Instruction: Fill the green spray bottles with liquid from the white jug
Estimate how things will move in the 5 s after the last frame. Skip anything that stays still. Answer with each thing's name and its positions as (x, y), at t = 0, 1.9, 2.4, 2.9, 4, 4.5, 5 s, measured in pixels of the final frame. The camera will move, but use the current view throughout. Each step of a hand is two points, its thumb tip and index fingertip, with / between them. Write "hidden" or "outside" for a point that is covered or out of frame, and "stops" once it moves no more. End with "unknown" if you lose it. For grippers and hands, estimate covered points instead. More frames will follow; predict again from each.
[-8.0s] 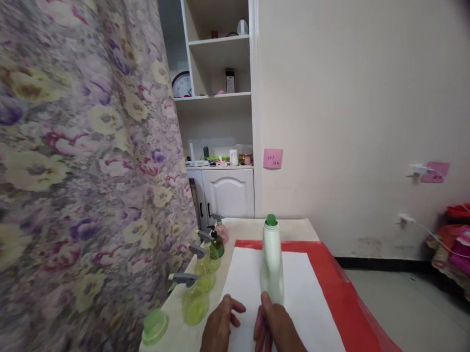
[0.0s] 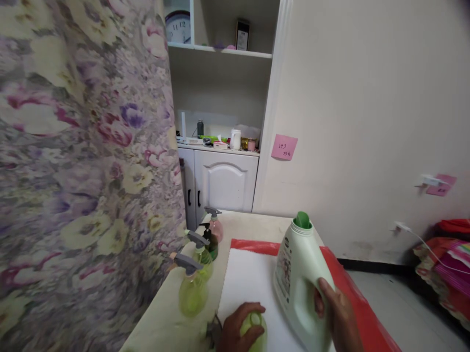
white jug with green spout: (303, 284) (312, 333) (312, 330) hidden (313, 332) stops
round green spray bottle: (253, 332) (252, 346) stops
right hand: (320, 281)/(325, 313) (331, 349)/(334, 339) (334, 342)/(343, 346) unknown

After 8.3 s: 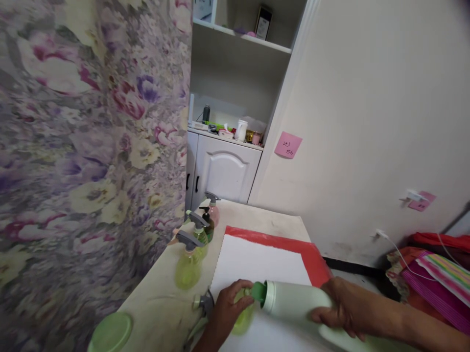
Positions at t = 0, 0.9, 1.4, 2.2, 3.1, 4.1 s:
white jug with green spout: (305, 309) (307, 310) (307, 311) (308, 312) (306, 319) (262, 249)
round green spray bottle: (243, 314) (243, 313) (243, 314) (244, 313) (243, 311) (242, 300)
right hand: (313, 314)/(322, 317) (313, 314)/(325, 318) (312, 312)/(321, 315) (314, 315)/(327, 320) (317, 320)/(333, 333) (287, 244)/(278, 266)

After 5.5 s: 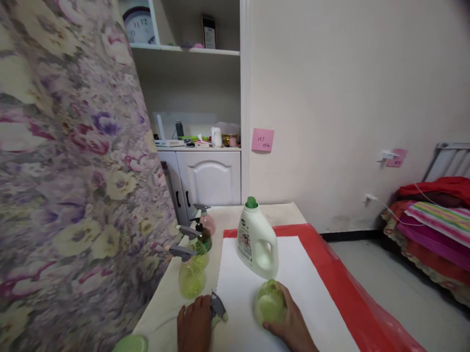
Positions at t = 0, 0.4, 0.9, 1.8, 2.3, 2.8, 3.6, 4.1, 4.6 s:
round green spray bottle: (270, 305) (290, 315) (290, 315) (289, 316) (292, 316) (293, 322) (306, 323) (308, 318) (327, 338)
grey spray head with tube: (217, 306) (219, 307) (252, 272) (297, 257) (317, 263) (304, 287) (294, 282) (294, 282) (307, 285)
left hand: (200, 312)/(211, 302) (202, 313)/(213, 301) (251, 282)/(243, 267) (299, 264)/(288, 252) (318, 272)/(308, 259) (310, 300)/(297, 287) (303, 293)/(290, 275) (304, 291)/(293, 278) (316, 299)/(310, 288)
right hand: (268, 326)/(274, 284) (288, 334)/(294, 293) (290, 336)/(295, 292) (289, 336)/(293, 292) (290, 336)/(293, 293) (295, 342)/(295, 296) (308, 347)/(305, 299) (307, 341)/(308, 293) (334, 308)/(309, 322)

